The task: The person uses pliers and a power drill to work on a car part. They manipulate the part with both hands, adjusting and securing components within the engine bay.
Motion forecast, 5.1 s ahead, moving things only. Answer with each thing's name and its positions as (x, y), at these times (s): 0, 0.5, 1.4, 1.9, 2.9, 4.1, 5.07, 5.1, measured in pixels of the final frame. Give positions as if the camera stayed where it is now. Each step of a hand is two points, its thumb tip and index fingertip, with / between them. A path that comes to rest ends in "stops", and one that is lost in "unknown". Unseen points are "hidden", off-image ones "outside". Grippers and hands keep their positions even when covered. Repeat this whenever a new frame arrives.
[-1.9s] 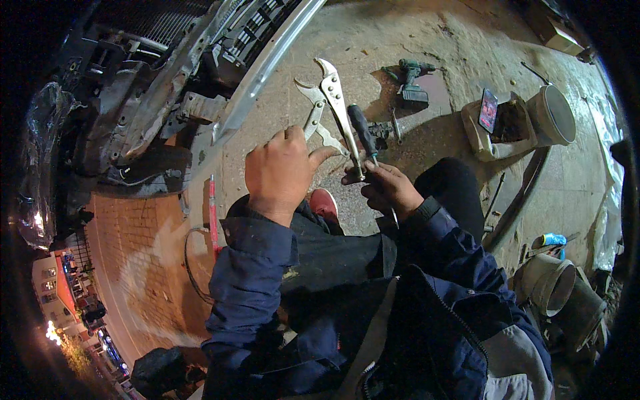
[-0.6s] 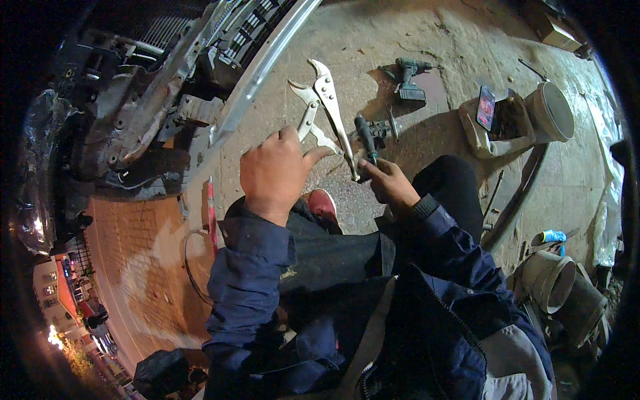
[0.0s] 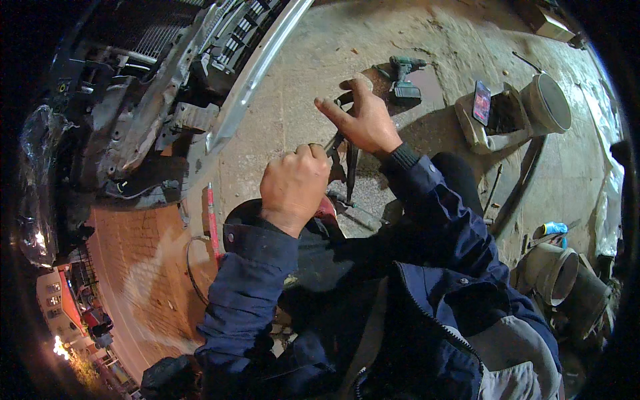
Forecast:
silver locking pliers with green handle: (345, 142) (343, 146) (342, 153) (348, 129) (348, 127) (276, 166) stops
left hand: (314, 161)/(309, 162) (325, 175)/(309, 158) (331, 179)/(309, 165) (329, 160)/(316, 149) (310, 157)/(309, 148) (202, 115)/(230, 132) stops
right hand: (319, 104)/(347, 89) (332, 105)/(346, 108) (333, 113)/(337, 113) (351, 136)/(323, 136) (358, 124)/(345, 142) (345, 184)/(341, 196) (347, 183)/(345, 191) (348, 183)/(348, 188)

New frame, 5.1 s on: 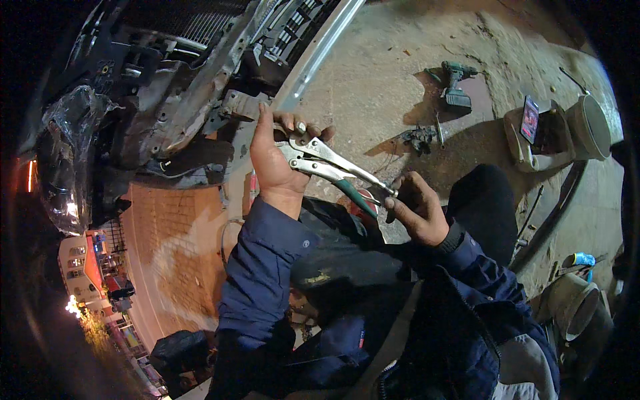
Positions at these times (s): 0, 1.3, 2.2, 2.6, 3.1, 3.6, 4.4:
silver locking pliers with green handle: (328, 166) (333, 168) (342, 165) (344, 168) (404, 174) (494, 205) (466, 181)
left hand: (257, 108)/(286, 128) (262, 103)/(288, 126) (266, 93)/(298, 122) (263, 97)/(323, 115) (388, 88)/(408, 124) (394, 150)/(389, 137) (417, 187)/(420, 178)
right hand: (396, 189)/(395, 194) (394, 184)/(386, 198) (397, 191)/(389, 202) (399, 192)/(378, 199) (392, 214)/(380, 209) (463, 220)/(467, 191) (448, 209)/(446, 192)

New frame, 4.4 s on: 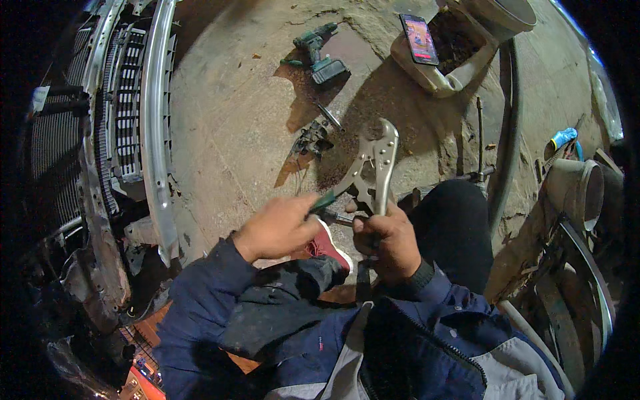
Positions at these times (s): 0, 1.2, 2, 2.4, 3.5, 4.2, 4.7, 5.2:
silver locking pliers with green handle: (372, 175) (280, 186) (277, 190) (281, 197) (340, 206) (330, 207) (340, 191) (333, 200)
metal hood latch with cable: (312, 140) (312, 140) (312, 140) (312, 140) (318, 135) (223, 169) (202, 186) (214, 192)
left hand: (318, 221)/(318, 205) (211, 108)/(234, 147) (204, 112)/(223, 148) (216, 114)/(233, 150) (322, 145)/(311, 136) (232, 190)/(228, 154) (223, 199)/(201, 161) (201, 190)/(213, 161)
right hand: (363, 226)/(354, 205) (343, 219)/(343, 204) (347, 208)/(330, 224) (348, 210)/(324, 213) (342, 253)/(331, 218) (346, 260)/(323, 219) (363, 258)/(331, 188) (375, 273)/(310, 200)

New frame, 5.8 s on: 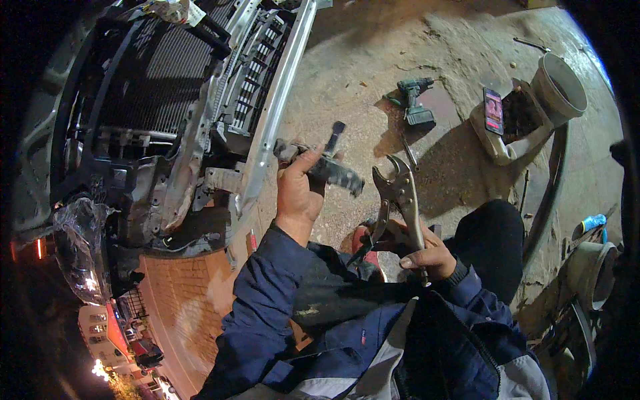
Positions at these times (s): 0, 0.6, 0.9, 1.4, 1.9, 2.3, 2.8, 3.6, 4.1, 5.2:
silver locking pliers with green handle: (402, 208) (376, 220) (374, 217) (369, 216) (370, 214) (369, 215) (377, 211) (392, 211) (397, 210) (400, 209)
metal hood latch with cable: (320, 166) (323, 153) (332, 152) (343, 160) (343, 161) (341, 163) (354, 158) (367, 161) (370, 160) (381, 163)
left hand: (311, 147)/(309, 144) (292, 138)/(306, 139) (295, 141)/(332, 145) (303, 148)/(342, 151) (309, 144)/(346, 151) (313, 143)/(349, 153) (315, 142)/(353, 151) (330, 139)/(362, 151) (329, 137)/(366, 151) (344, 139)/(374, 151)
right hand: (405, 268)/(388, 207) (372, 262)/(369, 209) (374, 259)/(367, 206) (368, 254)/(360, 211) (371, 249)/(361, 219) (371, 250)/(362, 227) (375, 248)/(368, 220) (386, 246)/(378, 204) (389, 248)/(380, 210) (388, 236)/(380, 219)

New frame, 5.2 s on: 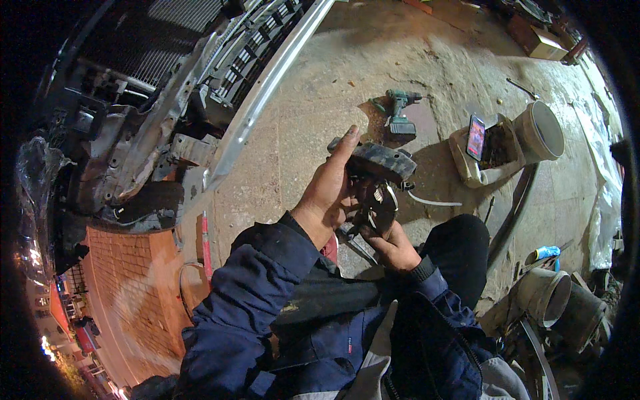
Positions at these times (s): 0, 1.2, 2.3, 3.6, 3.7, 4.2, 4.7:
silver locking pliers with green handle: (381, 212) (386, 187) (361, 177) (318, 169) (305, 154) (314, 139) (303, 137)
metal hood latch with cable: (377, 163) (396, 135) (386, 123) (365, 110) (354, 94) (359, 78) (344, 74)
cordless impact wrench with long extension: hidden hidden (489, 261) (508, 282) (526, 290) (531, 255) (507, 248)
left hand: (350, 131)/(373, 150) (364, 214)/(363, 185) (370, 232)/(372, 214) (303, 226)/(313, 206) (297, 212)/(308, 184) (301, 202)/(308, 198) (295, 203)/(308, 166)
right hand: (365, 237)/(358, 219) (365, 211)/(365, 193) (352, 202)/(363, 189) (492, 283)/(488, 275) (508, 292)/(506, 281) (506, 266)/(500, 248) (485, 265)/(479, 244)

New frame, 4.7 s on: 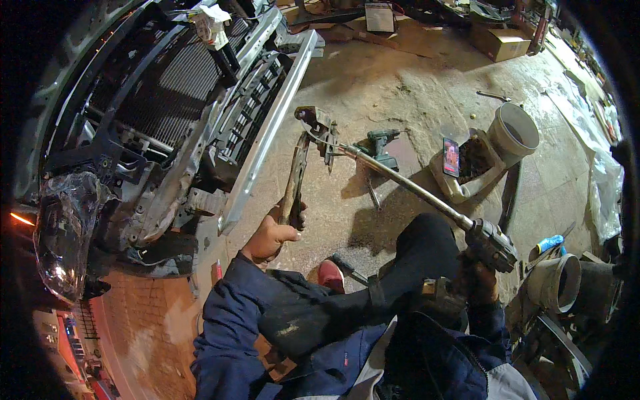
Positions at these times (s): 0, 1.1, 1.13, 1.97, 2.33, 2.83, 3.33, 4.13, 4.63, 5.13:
silver locking pliers with green handle: (295, 183) (308, 202) (308, 203) (311, 204) (310, 205) (315, 204) (294, 187) (330, 231) stops
metal hood latch with cable: (319, 128) (345, 158) (346, 160) (347, 168) (348, 164) (356, 164) (369, 164) (380, 158) (382, 173) (350, 222)
cordless impact wrench with long extension: (489, 244) (489, 242) (490, 242) (490, 247) (487, 246) (487, 245) (486, 245) (490, 255) (495, 277) (505, 328)
left hand: (294, 236)/(302, 207) (295, 250)/(305, 219) (295, 252)/(305, 221) (297, 253)/(308, 221) (295, 251)/(306, 221) (301, 249)/(309, 222) (295, 232)/(297, 214) (344, 205)/(317, 169) (377, 188)/(381, 154) (328, 195)/(345, 184)
right hand: (474, 265)/(467, 249) (482, 261)/(469, 255) (481, 262)/(468, 257) (478, 275)/(471, 262) (476, 272)/(467, 261) (480, 267)/(466, 268) (480, 267)/(467, 270) (481, 277)/(470, 274) (486, 300)/(473, 294) (495, 351)/(472, 347)

